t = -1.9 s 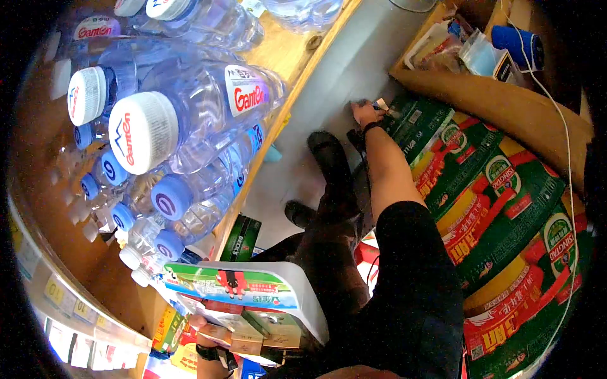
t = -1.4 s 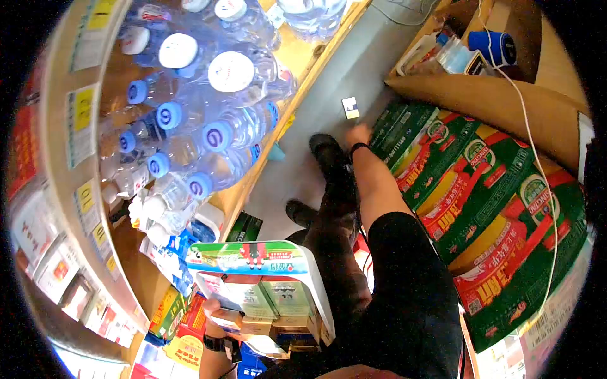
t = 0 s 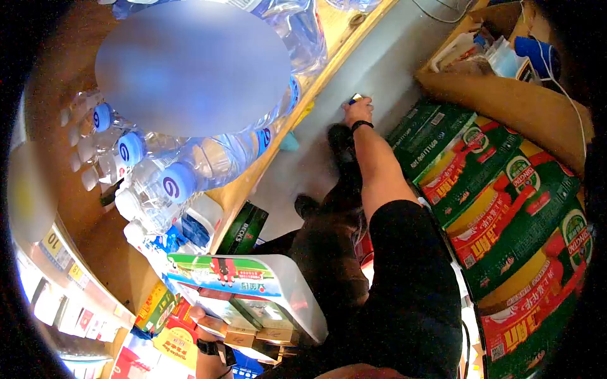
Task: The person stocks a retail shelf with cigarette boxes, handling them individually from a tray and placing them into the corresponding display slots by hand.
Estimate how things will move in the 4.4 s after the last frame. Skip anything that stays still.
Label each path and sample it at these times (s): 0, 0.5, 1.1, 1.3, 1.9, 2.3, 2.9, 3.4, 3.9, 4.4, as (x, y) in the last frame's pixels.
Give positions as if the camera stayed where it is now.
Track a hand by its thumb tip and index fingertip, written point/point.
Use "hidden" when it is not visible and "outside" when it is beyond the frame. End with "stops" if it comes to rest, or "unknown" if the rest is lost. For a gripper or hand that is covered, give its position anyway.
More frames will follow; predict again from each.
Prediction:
white plastic tray of cigarette packs: (249, 301) (254, 304) outside hidden hidden hidden hidden hidden hidden hidden
gold cigarette pack with blue band: (356, 99) (346, 111) hidden hidden hidden hidden hidden hidden hidden hidden
gold cigarette pack with blue band: (240, 336) (246, 337) outside hidden hidden hidden hidden hidden hidden hidden
gold cigarette pack with blue band: (212, 327) (216, 328) outside hidden hidden hidden hidden hidden hidden hidden
right hand: (347, 104)/(367, 99) (335, 110)/(352, 101) (444, 220)/(454, 173) unknown

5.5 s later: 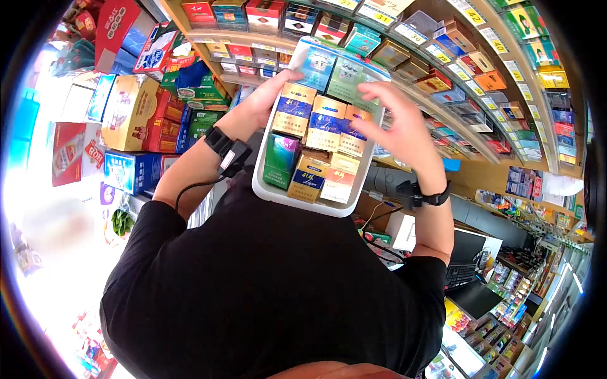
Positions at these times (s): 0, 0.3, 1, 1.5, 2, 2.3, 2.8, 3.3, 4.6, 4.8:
gold cigarette pack with blue band: (325, 124) (329, 124) (348, 116) (335, 114) (360, 106) (452, 84) (462, 51) (456, 41) (453, 31) (450, 32)
right hand: (359, 117)/(367, 85) (329, 147)/(337, 93) (364, 103)/(369, 83) (323, 127)/(361, 83) (353, 116)/(377, 77) (431, 84)/(469, 58) (462, 59)/(484, 44) (461, 50)/(475, 31) (455, 43)/(467, 20) (445, 40)/(461, 16)

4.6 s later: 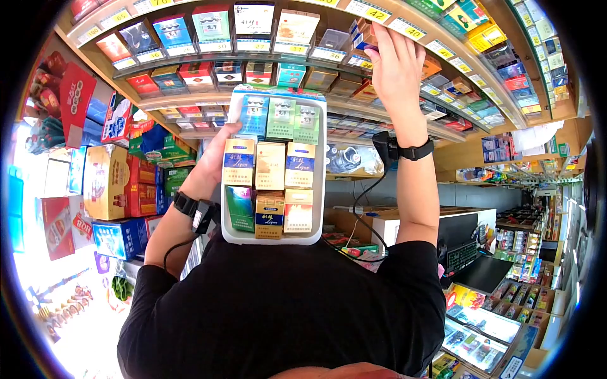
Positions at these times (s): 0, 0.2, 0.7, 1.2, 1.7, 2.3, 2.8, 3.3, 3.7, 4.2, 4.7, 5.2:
gold cigarette pack with blue band: (239, 162) (239, 161) (241, 165) (242, 163) (240, 162) (372, 150) (373, 165) (361, 128) (385, 59) (372, 46) (368, 41) (373, 43)
left hand: (240, 120)/(263, 125) (241, 119)/(263, 124) (237, 120)/(259, 124) (231, 130)/(256, 135) (233, 125)/(258, 133) (233, 128)/(255, 133) stops
right hand: (371, 46)/(374, 18) (361, 47)/(370, 16) (329, 99)/(330, 84) (280, 168)/(278, 134) (248, 182)/(236, 134) (362, 173)/(367, 116) (377, 172)/(366, 135) (371, 124)/(374, 104) (383, 69)/(402, 44) (374, 53)/(384, 29) (363, 49)/(374, 24) (353, 64)/(375, 38)

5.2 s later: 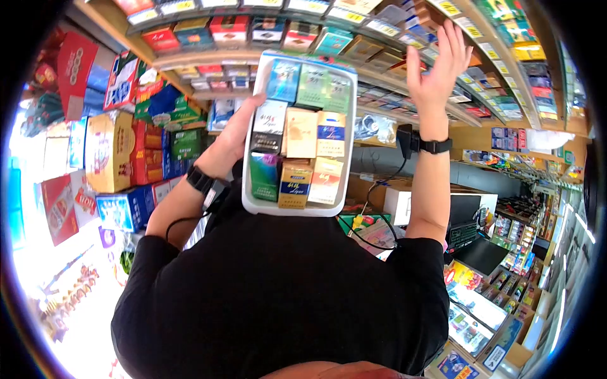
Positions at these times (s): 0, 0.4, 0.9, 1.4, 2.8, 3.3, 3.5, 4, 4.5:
dark gold cigarette pack with navy band: (295, 184) (294, 185) (295, 185) (320, 181) (496, 88) stops
left hand: (264, 93)/(287, 101) (264, 92)/(285, 100) (266, 91)/(289, 98) (269, 92)/(293, 99) (267, 92)/(284, 97) (268, 92)/(287, 98) (267, 93)/(285, 97) (267, 86)/(280, 86) (272, 77)/(286, 77)
right hand: (409, 44)/(437, 26) (342, 141)/(344, 109) (300, 198)/(297, 159) (315, 195)/(324, 166) (495, 90)/(507, 86) (495, 88)/(505, 83) (495, 88)/(505, 83) (486, 83)/(499, 74) (453, 92)/(461, 87)

